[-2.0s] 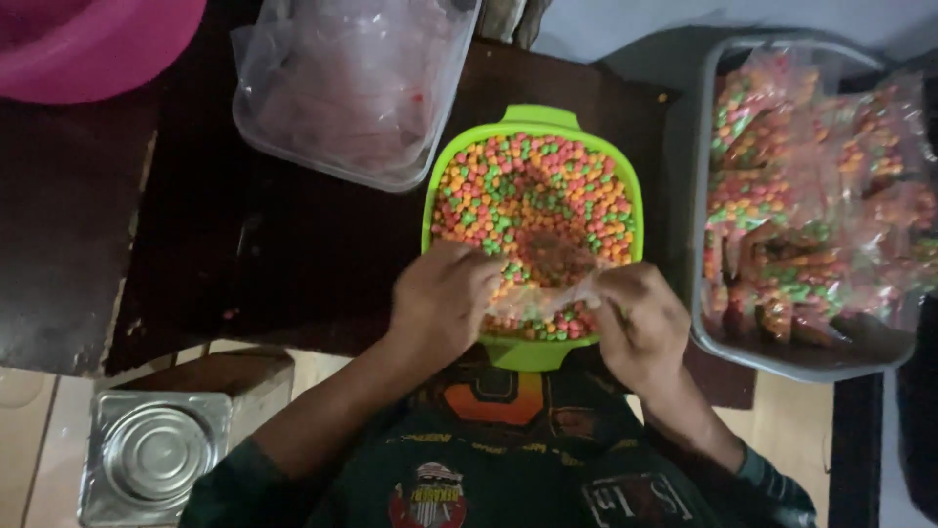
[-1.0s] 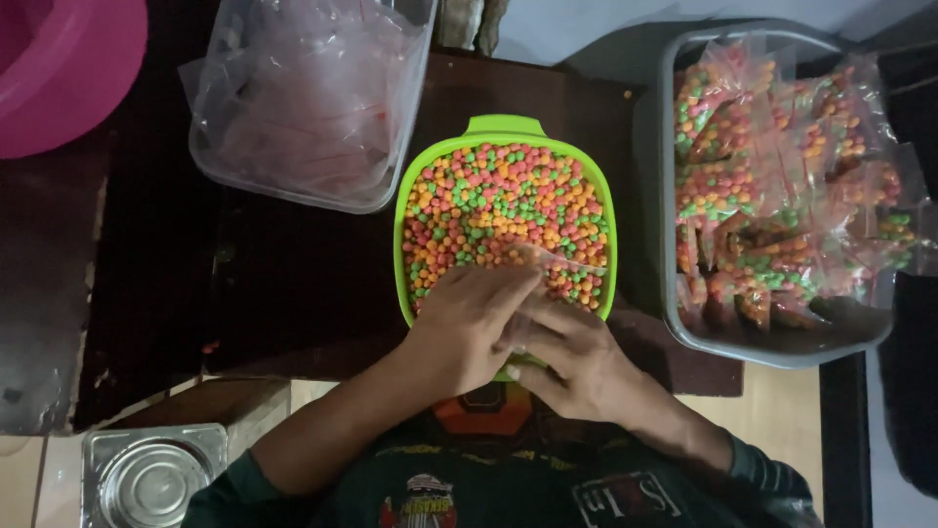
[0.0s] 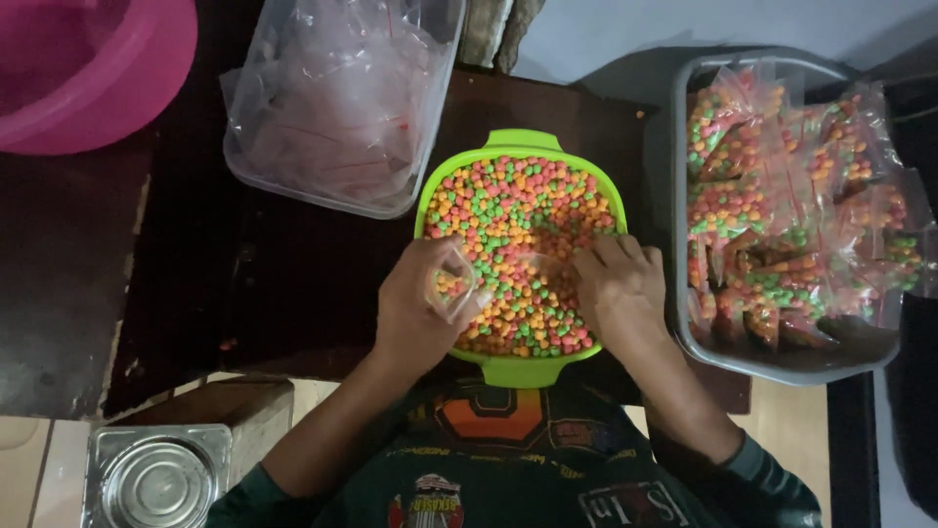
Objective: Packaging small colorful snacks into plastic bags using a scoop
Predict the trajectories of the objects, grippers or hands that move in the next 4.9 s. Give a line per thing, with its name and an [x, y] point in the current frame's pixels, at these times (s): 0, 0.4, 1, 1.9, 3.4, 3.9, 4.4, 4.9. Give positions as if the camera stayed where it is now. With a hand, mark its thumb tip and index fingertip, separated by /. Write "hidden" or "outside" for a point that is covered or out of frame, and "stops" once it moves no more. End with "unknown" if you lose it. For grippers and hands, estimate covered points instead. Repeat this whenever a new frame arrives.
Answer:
small clear zip bag: [454, 286] [450, 285] [453, 285] [493, 266] [478, 259] [516, 272] [494, 269] [475, 260]
clear plastic spoon: [557, 264] [593, 191] [555, 251] [568, 272] [552, 264] [571, 273] [598, 247] [549, 261]
left hand: [489, 288]/[461, 240] [484, 290]/[457, 239] [486, 293]/[459, 240] [504, 271]/[486, 230] [501, 265]/[482, 217] [518, 279]/[515, 241] [518, 281]/[504, 232] [499, 278]/[476, 220]
right hand: [581, 264]/[578, 265] [621, 221]/[616, 208] [588, 271]/[563, 258] [597, 276]/[574, 270] [563, 276]/[560, 267] [602, 280]/[589, 274] [637, 263]/[618, 256] [587, 274]/[568, 268]

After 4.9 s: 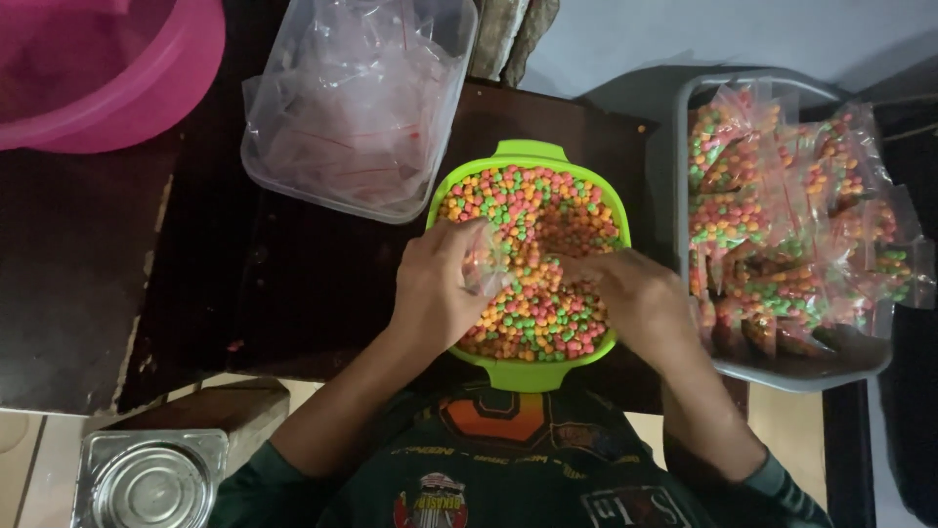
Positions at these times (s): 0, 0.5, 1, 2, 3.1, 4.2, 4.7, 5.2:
small clear zip bag: [485, 263] [530, 278] [507, 273] [518, 265] [484, 263] [523, 279] [515, 278] [490, 263]
clear plastic spoon: [557, 265] [573, 274] [608, 252] [590, 279] [553, 273] [593, 277] [593, 265] [554, 268]
left hand: [508, 281]/[487, 223] [536, 288]/[536, 243] [529, 279]/[514, 243] [527, 289]/[520, 243] [504, 263]/[489, 225] [536, 289]/[530, 249] [536, 303]/[519, 257] [517, 276]/[493, 225]
right hand: [593, 279]/[575, 272] [598, 282]/[582, 273] [644, 262]/[626, 261] [611, 286]/[599, 277] [579, 282]/[560, 276] [636, 281]/[614, 275] [637, 271]/[611, 268] [579, 286]/[571, 275]

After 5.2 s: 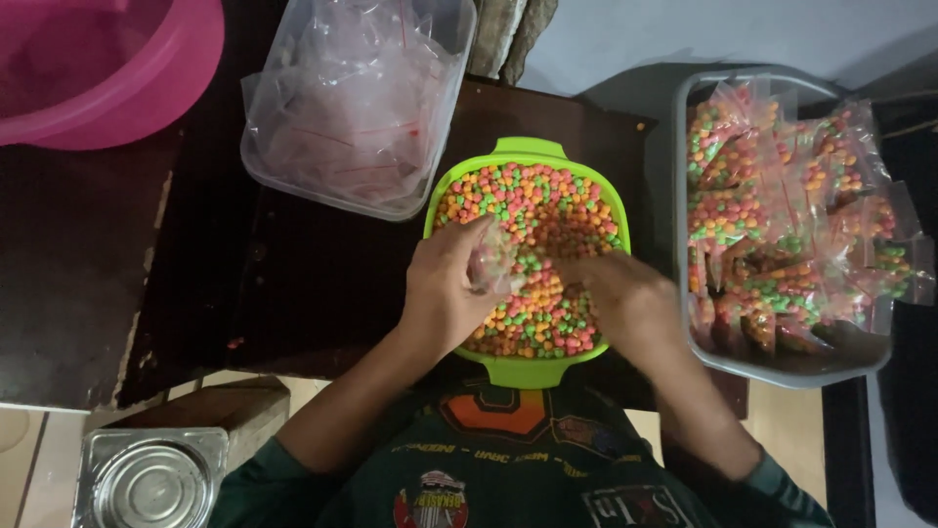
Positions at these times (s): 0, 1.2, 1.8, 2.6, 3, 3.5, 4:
small clear zip bag: [491, 260] [487, 263] [509, 264] [527, 279] [489, 271] [460, 273] [487, 274]
clear plastic spoon: [554, 265] [558, 252] [591, 273] [584, 265] [607, 274] [582, 319] [581, 268]
left hand: [518, 272]/[494, 221] [513, 281]/[488, 221] [529, 281]/[512, 228] [536, 287]/[543, 246] [521, 282]/[506, 248] [494, 280]/[461, 219] [516, 289]/[486, 223]
right hand: [579, 283]/[571, 272] [566, 268]/[563, 274] [613, 279]/[601, 271] [638, 287]/[606, 277] [656, 294]/[636, 280] [599, 319]/[595, 319] [612, 274]/[596, 267]

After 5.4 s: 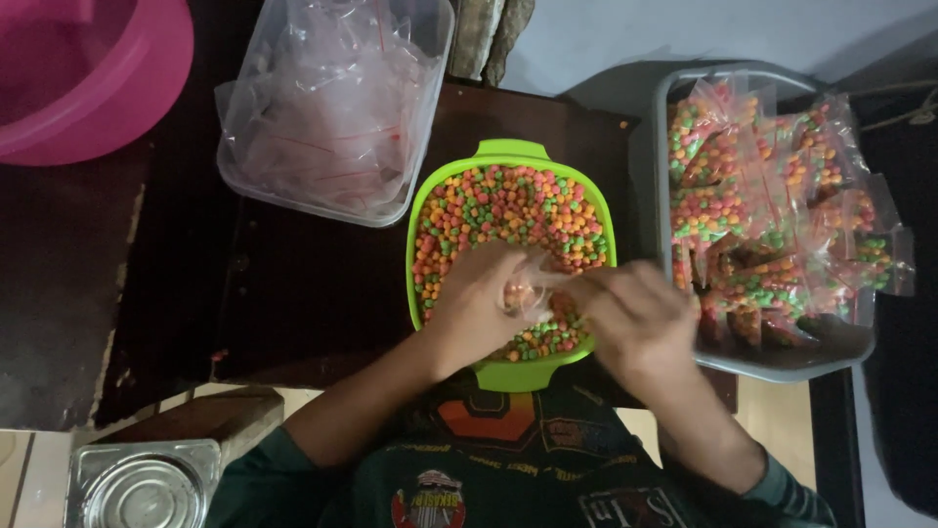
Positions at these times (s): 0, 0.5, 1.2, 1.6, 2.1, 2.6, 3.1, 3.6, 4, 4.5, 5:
small clear zip bag: [525, 290] [522, 291] [454, 275] [445, 287] [382, 286] [449, 278] [456, 277] [467, 284] [489, 286] [527, 298] [525, 300]
clear plastic spoon: [555, 279] [540, 301] [546, 251] [551, 244] [451, 262] [529, 175] [587, 250] [556, 283] [560, 293] [566, 301] [546, 302]
left hand: [544, 307]/[540, 255] [543, 311]/[535, 255] [493, 297]/[465, 231] [480, 314]/[463, 249] [408, 315]/[403, 246] [482, 296]/[465, 237] [489, 298]/[468, 237] [509, 310]/[483, 238] [519, 306]/[496, 247] [524, 302]/[524, 268] [528, 308]/[533, 257]
right hand: [589, 290]/[559, 288] [583, 307]/[557, 309] [571, 275]/[553, 260] [590, 257]/[567, 247] [475, 265]/[471, 266] [550, 192]/[530, 182] [611, 264]/[604, 254] [567, 284]/[560, 277] [587, 297]/[580, 288] [583, 306]/[574, 299] [567, 312]/[554, 308]

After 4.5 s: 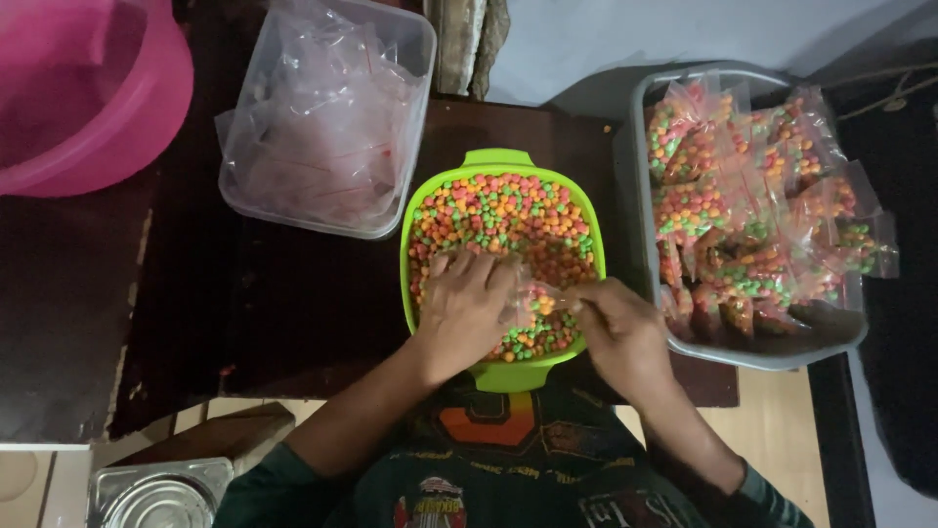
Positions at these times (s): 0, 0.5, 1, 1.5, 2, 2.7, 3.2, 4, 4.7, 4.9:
small clear zip bag: [516, 298] [514, 299] [445, 269] [449, 271] [491, 286] [515, 296] [454, 277] [475, 282] [506, 293] [490, 272]
clear plastic spoon: [553, 298] [533, 299] [565, 261] [536, 288] [566, 282] [532, 298] [565, 269] [570, 286] [547, 283] [561, 272]
left hand: [514, 302]/[511, 268] [518, 307]/[519, 257] [478, 285]/[444, 230] [481, 286]/[453, 232] [513, 301]/[494, 250] [509, 305]/[513, 269] [487, 304]/[466, 236] [509, 299]/[488, 236] [527, 304]/[520, 262] [518, 306]/[507, 252]
right hand: [569, 302]/[559, 295] [553, 308]/[541, 305] [590, 275]/[577, 272] [554, 286]/[546, 280] [597, 292]/[587, 282] [552, 306]/[535, 303] [593, 276]/[588, 268] [596, 297]/[590, 289] [592, 299]/[580, 293] [593, 282]/[592, 278]

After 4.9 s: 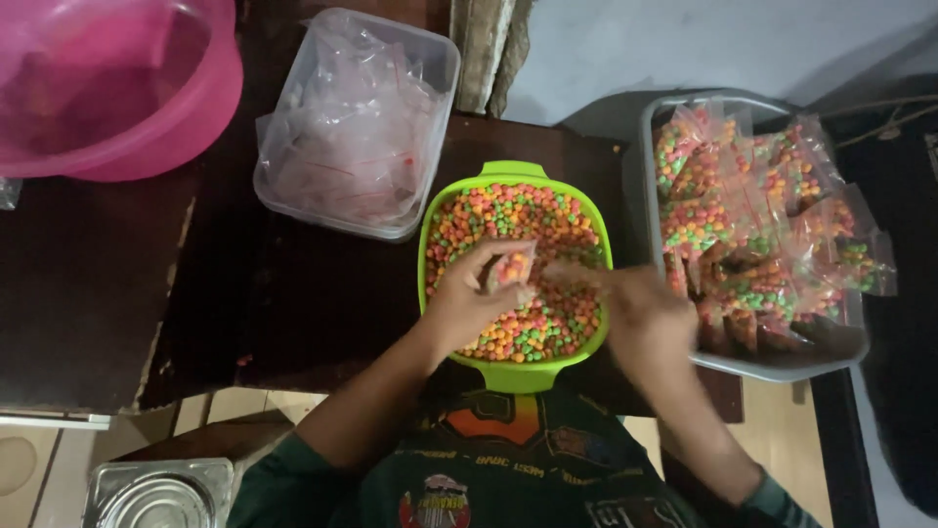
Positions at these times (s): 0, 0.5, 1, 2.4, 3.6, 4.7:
small clear zip bag: [510, 270] [533, 294] [542, 299] [525, 315] [525, 322] [735, 287]
left hand: [536, 303]/[526, 252] [537, 299]/[537, 269] [531, 284]/[534, 283] [513, 294]/[514, 284] [518, 293]/[519, 300] [492, 301]/[486, 265]
right hand: [607, 286]/[605, 281] [557, 279]/[550, 277] [551, 283]/[546, 285] [545, 299]/[545, 299] [543, 302]/[537, 298] [782, 306]/[783, 310]

